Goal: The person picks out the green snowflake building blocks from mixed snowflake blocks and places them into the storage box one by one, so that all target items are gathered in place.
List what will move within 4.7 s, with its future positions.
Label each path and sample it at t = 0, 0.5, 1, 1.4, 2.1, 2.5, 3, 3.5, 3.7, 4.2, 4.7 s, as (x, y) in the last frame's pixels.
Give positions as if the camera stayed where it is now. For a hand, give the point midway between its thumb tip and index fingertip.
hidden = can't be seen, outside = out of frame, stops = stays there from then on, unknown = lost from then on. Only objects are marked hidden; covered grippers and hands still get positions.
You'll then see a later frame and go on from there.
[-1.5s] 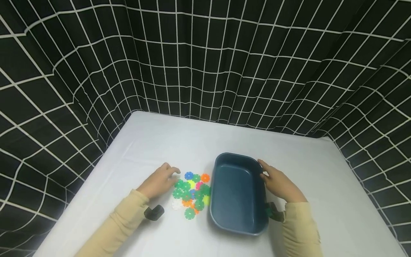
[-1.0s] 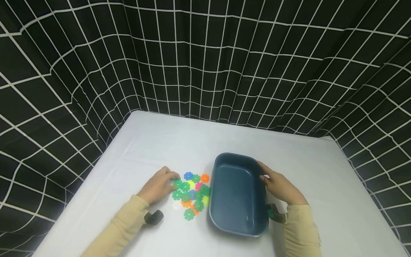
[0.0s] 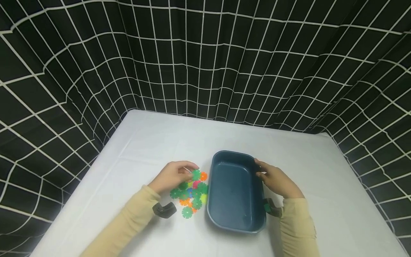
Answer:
green snowflake block: (196, 175) (216, 182) (227, 199) (223, 210) (218, 215) stops
green snowflake block: (183, 186) (183, 186) (183, 186) (183, 186) (183, 186) (183, 186) (183, 186) (182, 185) (182, 185) (187, 176) (201, 168)
left hand: (199, 173) (219, 180) (230, 195) (227, 206) (225, 210) (234, 195) (192, 179) (188, 187) (188, 187) (192, 176) (204, 168)

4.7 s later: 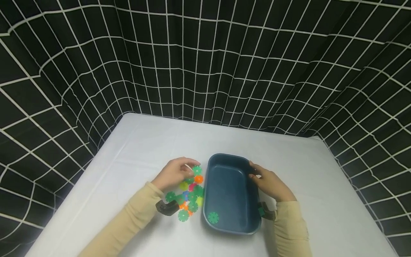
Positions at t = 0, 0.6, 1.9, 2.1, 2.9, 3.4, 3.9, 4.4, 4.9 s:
green snowflake block: (197, 170) (208, 173) (218, 202) (216, 203) (215, 205) stops
green snowflake block: (170, 196) (170, 196) (170, 196) (170, 196) (170, 196) (170, 196) (170, 196) (168, 192) (173, 182)
left hand: (200, 170) (210, 172) (222, 201) (221, 202) (225, 199) (196, 171) (177, 195) (174, 195) (179, 181)

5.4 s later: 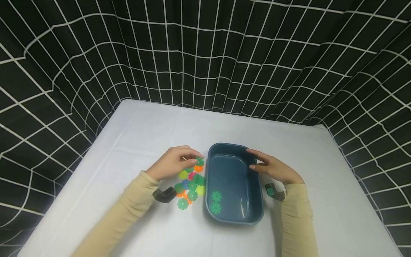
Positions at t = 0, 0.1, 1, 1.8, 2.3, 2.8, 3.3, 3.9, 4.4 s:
green snowflake block: (199, 161) (206, 162) (222, 175) (219, 183) stops
green snowflake block: (179, 188) (179, 188) (179, 188) (179, 188) (179, 188) (179, 188) (179, 186) (189, 168) (216, 160)
left hand: (203, 161) (210, 162) (228, 174) (225, 182) (226, 180) (196, 168) (183, 188) (193, 167) (219, 158)

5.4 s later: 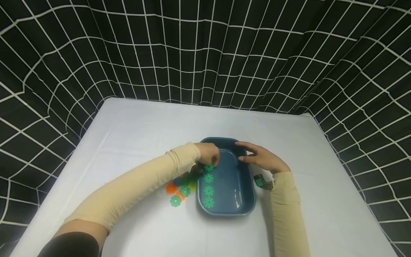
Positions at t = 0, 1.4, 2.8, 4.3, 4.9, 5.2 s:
green snowflake block: (180, 165) (180, 165) (178, 164) (211, 152) (210, 158) (209, 161)
left hand: (216, 163) (204, 148) (184, 169) (217, 150) (216, 156) (217, 158)

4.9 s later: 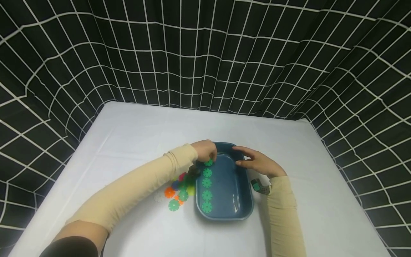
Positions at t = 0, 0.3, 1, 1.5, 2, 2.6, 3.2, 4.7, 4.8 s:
green snowflake block: (173, 205) (173, 205) (173, 205) (173, 205) (175, 205) (172, 203) (214, 170) (219, 207) (219, 207)
left hand: (215, 160) (215, 161) (221, 153) (186, 187) (183, 205) (181, 203) (219, 169) (227, 205) (228, 205)

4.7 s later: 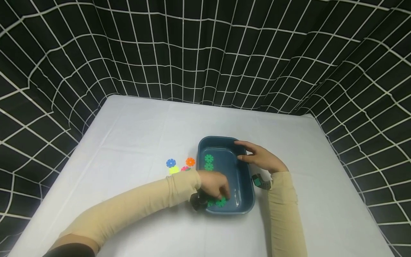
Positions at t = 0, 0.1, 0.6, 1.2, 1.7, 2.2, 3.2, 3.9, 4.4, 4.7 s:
green snowflake block: (186, 190) (186, 190) (186, 190) (186, 190) (186, 189) (186, 183) (220, 164) (221, 189) (221, 192) (221, 192)
left hand: (228, 200) (229, 200) (227, 172) (192, 191) (192, 194) (192, 183) (224, 163) (226, 185) (229, 186) (227, 161)

